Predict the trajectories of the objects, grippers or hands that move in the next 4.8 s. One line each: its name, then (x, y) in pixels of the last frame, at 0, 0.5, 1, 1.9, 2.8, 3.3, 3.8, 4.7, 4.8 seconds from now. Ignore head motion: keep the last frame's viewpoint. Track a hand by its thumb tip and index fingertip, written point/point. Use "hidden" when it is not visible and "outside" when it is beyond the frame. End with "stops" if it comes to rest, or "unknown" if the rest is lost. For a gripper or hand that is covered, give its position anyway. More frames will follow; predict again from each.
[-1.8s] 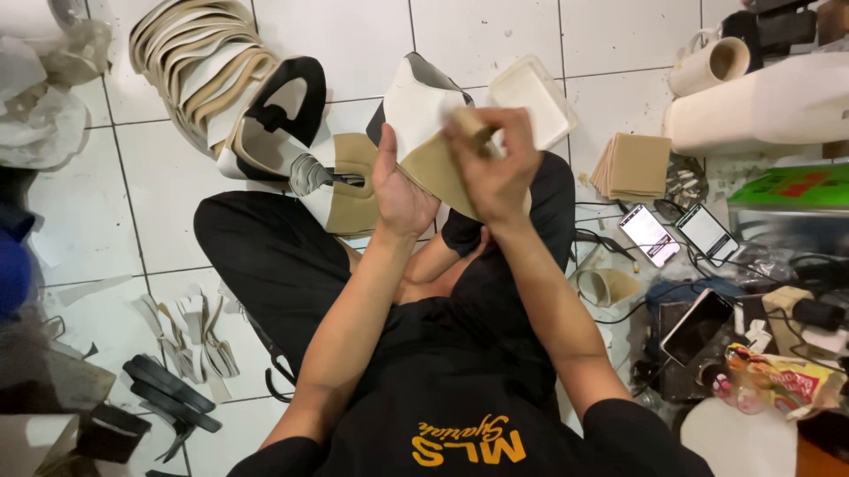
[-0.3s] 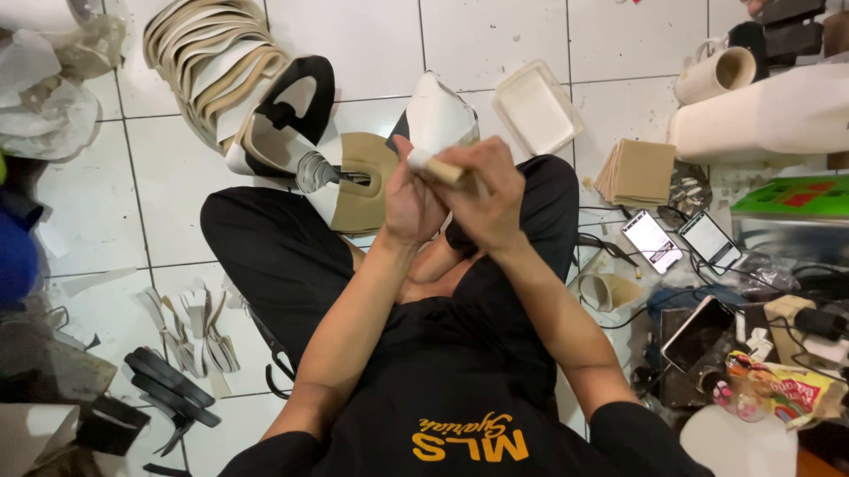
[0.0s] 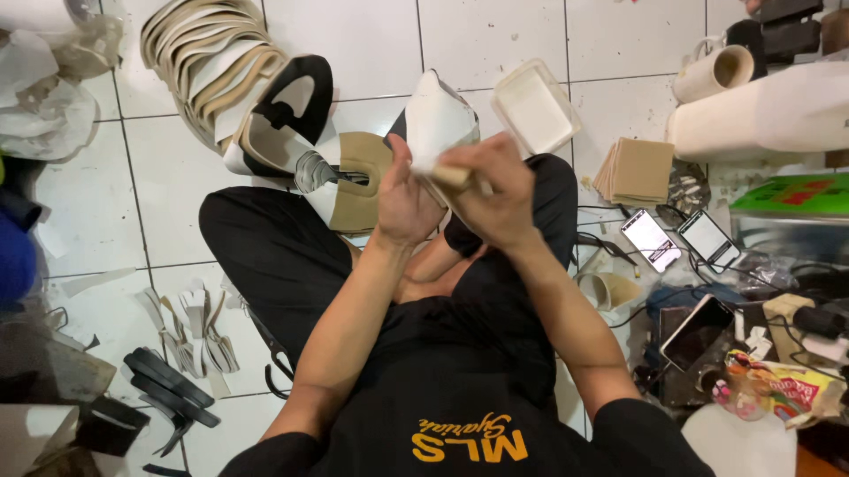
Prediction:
tan, white and black shoe upper: (438, 122) (449, 163) (448, 163) (458, 138) (446, 170) (442, 176) (462, 167) (426, 130) (421, 136)
rolled tan glue applicator: (444, 174) (476, 156) (501, 148) (445, 199) (504, 156) (489, 198) (504, 147) (480, 130) (455, 169)
left hand: (389, 138)/(459, 126) (396, 146)/(462, 132) (404, 133)/(471, 134) (418, 149)/(485, 173) (393, 137)/(463, 140) (391, 135)/(460, 136) (423, 149)/(482, 157) (404, 132)/(453, 119) (407, 140)/(450, 126)
right hand: (440, 178)/(445, 167) (495, 152)/(485, 149) (504, 160)/(495, 148) (466, 190)/(449, 186) (499, 164)/(498, 155) (494, 187)/(492, 184) (500, 155)/(496, 142) (467, 149)/(468, 138) (460, 158)/(467, 152)

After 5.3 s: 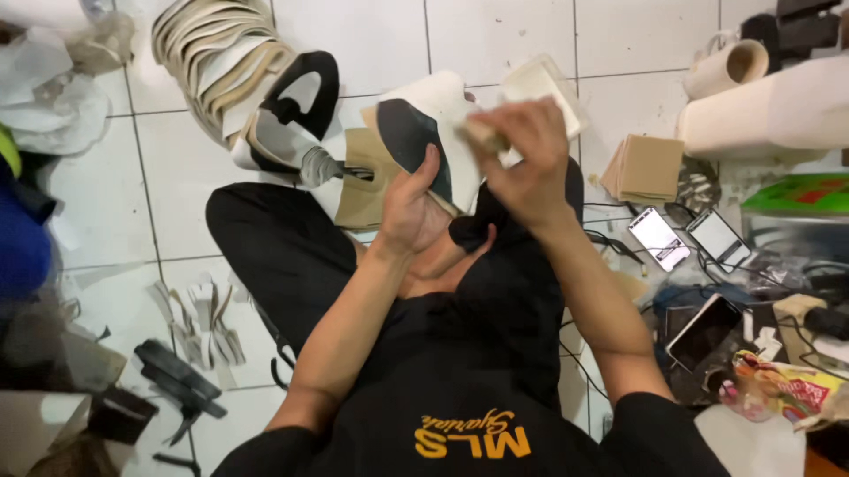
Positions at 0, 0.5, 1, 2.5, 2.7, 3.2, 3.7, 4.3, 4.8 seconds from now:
tan, white and black shoe upper: (427, 135) (418, 157) (422, 162) (407, 151) (406, 147) (402, 148) (415, 151) (462, 88) (485, 124)
rolled tan glue applicator: (482, 134) (504, 130) (509, 128) (509, 109) (501, 117) (487, 132) (520, 102) (511, 105) (536, 135)
stack of cream and black shoe uppers: (245, 82) (245, 82) (245, 82) (245, 82) (245, 82) (245, 82) (245, 82) (245, 82) (227, 83)
left hand: (429, 156)/(448, 135) (446, 178)/(450, 157) (462, 185)/(469, 167) (462, 225)/(457, 184) (463, 214)/(461, 181) (470, 191)/(454, 164) (440, 188)/(447, 167) (316, 114)/(226, 39) (244, 111)/(158, 90)
right hand: (473, 145)/(476, 129) (486, 138)/(486, 127) (484, 126)/(500, 121) (498, 127)/(510, 136) (491, 136)/(500, 132) (471, 140)/(471, 125) (499, 116)/(500, 103) (504, 122)/(503, 104) (526, 150)/(527, 136)

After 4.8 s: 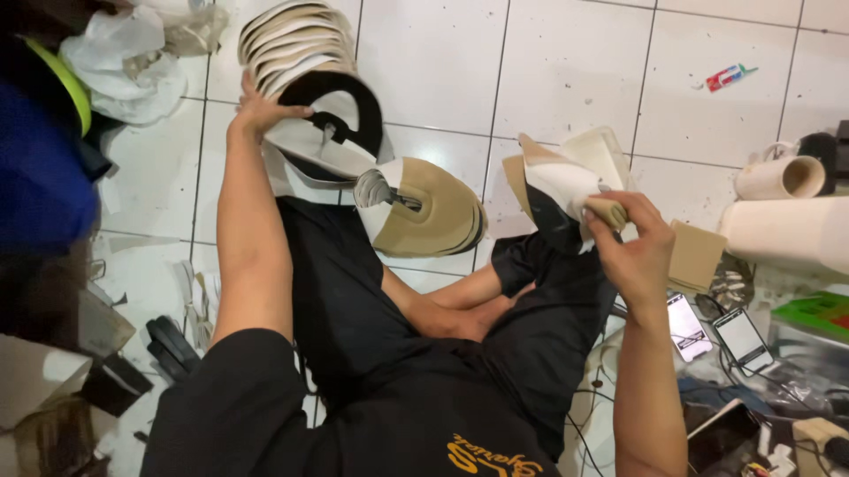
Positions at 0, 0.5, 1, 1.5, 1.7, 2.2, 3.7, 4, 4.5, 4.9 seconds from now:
tan, white and black shoe upper: (554, 188) (557, 181) (524, 154) (486, 168) (499, 144) (489, 101) outside outside outside (296, 54)
rolled tan glue applicator: (604, 211) (604, 211) (570, 174) (529, 178) (547, 183) (528, 151) (527, 182) (538, 187) (535, 191) (609, 195)
stack of cream and black shoe uppers: (312, 93) (290, 88) (188, 169) stops
left hand: (315, 118)/(239, 81) (282, 124)/(252, 105) (203, 189)/(103, 172) (337, 15)/(328, 14) outside outside (269, 16)/(223, 17) (313, 51)/(286, 34) (290, 62)/(261, 30) (362, 169)/(361, 166)
right hand: (590, 222)/(595, 209) (589, 220)/(597, 207) (556, 187)/(561, 169) (521, 191)/(525, 171) (533, 195)/(537, 178) (517, 161)/(515, 141) (517, 193)/(522, 178) (526, 200)/(531, 187) (524, 202)/(530, 189) (593, 193)/(610, 188)

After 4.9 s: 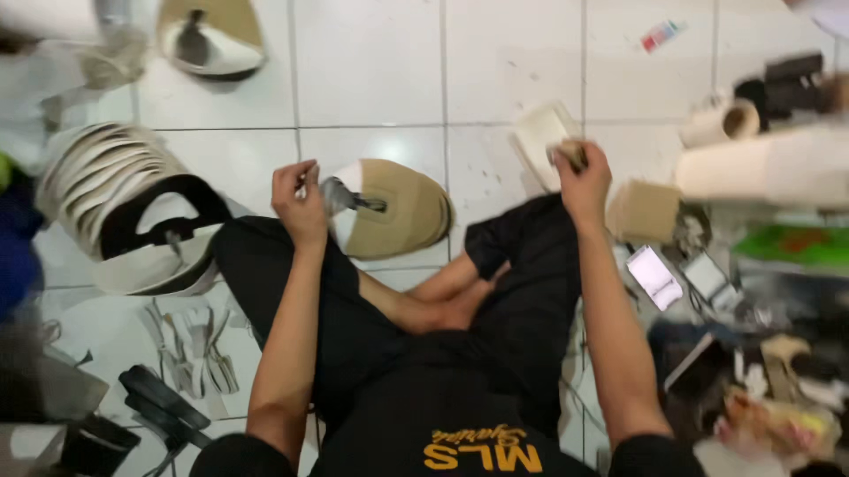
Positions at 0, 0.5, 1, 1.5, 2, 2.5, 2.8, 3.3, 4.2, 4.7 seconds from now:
rolled tan glue applicator: (569, 154) (553, 132) (559, 131) (562, 130) (562, 132) (562, 134) (561, 133) (557, 137) (547, 137) (549, 134)
tan, white and black shoe upper: (383, 207) (383, 207) (383, 193) (376, 193) (359, 187) (356, 186) (351, 181) (357, 179) (355, 157) (379, 166)
left hand: (313, 166)/(311, 164) (355, 217)/(342, 232) (329, 176)/(329, 200) (323, 189)/(321, 176) (315, 160)/(333, 171) (304, 163)/(294, 169) (299, 151)/(309, 176) (282, 150)/(336, 154) (352, 183)/(366, 174) (341, 160)/(377, 134)
right hand: (553, 153)/(569, 146) (550, 137)/(555, 136) (552, 136)/(561, 136) (556, 135)/(565, 140) (556, 136)/(564, 138) (554, 136)/(566, 139) (554, 135)/(566, 139) (552, 140)/(562, 139) (543, 145)/(550, 143) (541, 141)/(552, 143)

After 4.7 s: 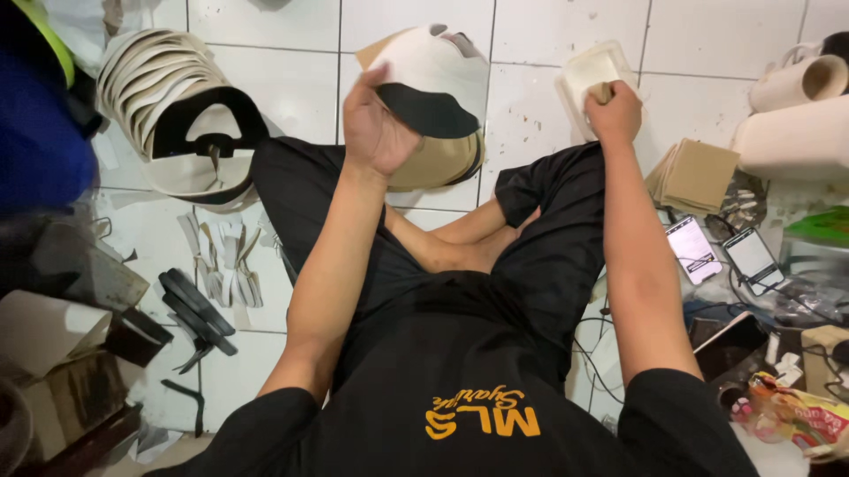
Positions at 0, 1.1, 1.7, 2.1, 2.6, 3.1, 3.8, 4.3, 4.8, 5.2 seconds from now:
rolled tan glue applicator: (600, 93) (515, 92) (488, 135) (479, 151) (525, 84) (469, 172) (523, 101) (490, 119) (522, 122) (534, 109)
tan, white and black shoe upper: (424, 82) (434, 88) (427, 88) (424, 92) (433, 95) (429, 91) (457, 117) (439, 99) (446, 110) (447, 112)
left hand: (389, 71)/(426, 50) (455, 129)/(465, 104) (449, 120)/(465, 98) (445, 113)/(461, 98) (448, 139)/(452, 109) (436, 118)/(444, 96) (415, 101)/(463, 90) (413, 110)/(476, 91) (397, 105)/(464, 87) (437, 124)/(482, 114)
right hand: (590, 100)/(601, 103) (510, 109)/(514, 95) (482, 151)/(480, 135) (471, 161)/(470, 147) (513, 104)/(515, 87) (491, 149)/(481, 149) (508, 117)/(511, 103) (472, 131)/(475, 122) (510, 127)/(514, 110) (524, 122)/(523, 112)

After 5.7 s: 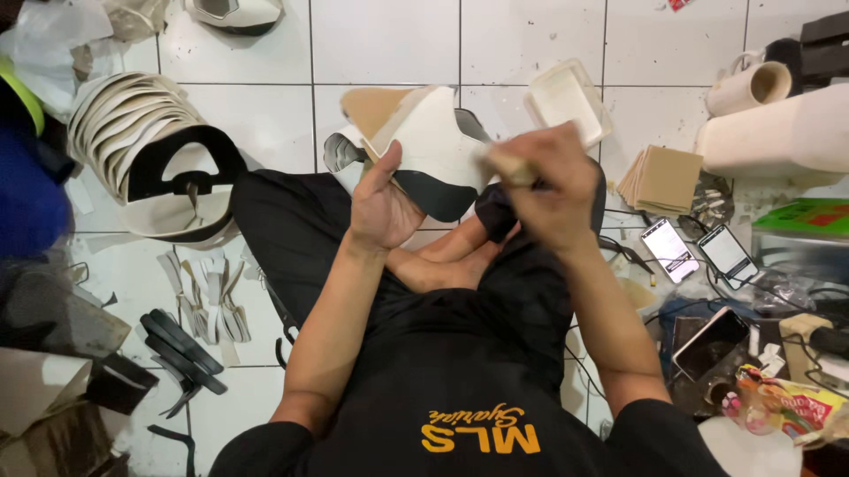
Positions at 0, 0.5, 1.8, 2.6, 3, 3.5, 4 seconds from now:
rolled tan glue applicator: (507, 166) (509, 144) (519, 150) (458, 176) (592, 77) (562, 95) (575, 105)
tan, white and black shoe upper: (422, 143) (417, 138) (434, 159) (449, 171) (419, 139) (408, 140) (427, 131)
left hand: (383, 135)/(437, 129) (436, 185)/(443, 158) (433, 207)/(443, 166) (450, 208)/(459, 182) (397, 146)/(409, 131) (418, 163)/(406, 132) (438, 158)/(433, 115)
right hand: (498, 159)/(506, 147) (505, 147)/(494, 135) (519, 146)/(507, 141) (463, 176)/(447, 171) (574, 83)/(582, 63) (556, 97)/(561, 95) (562, 110)/(570, 102)

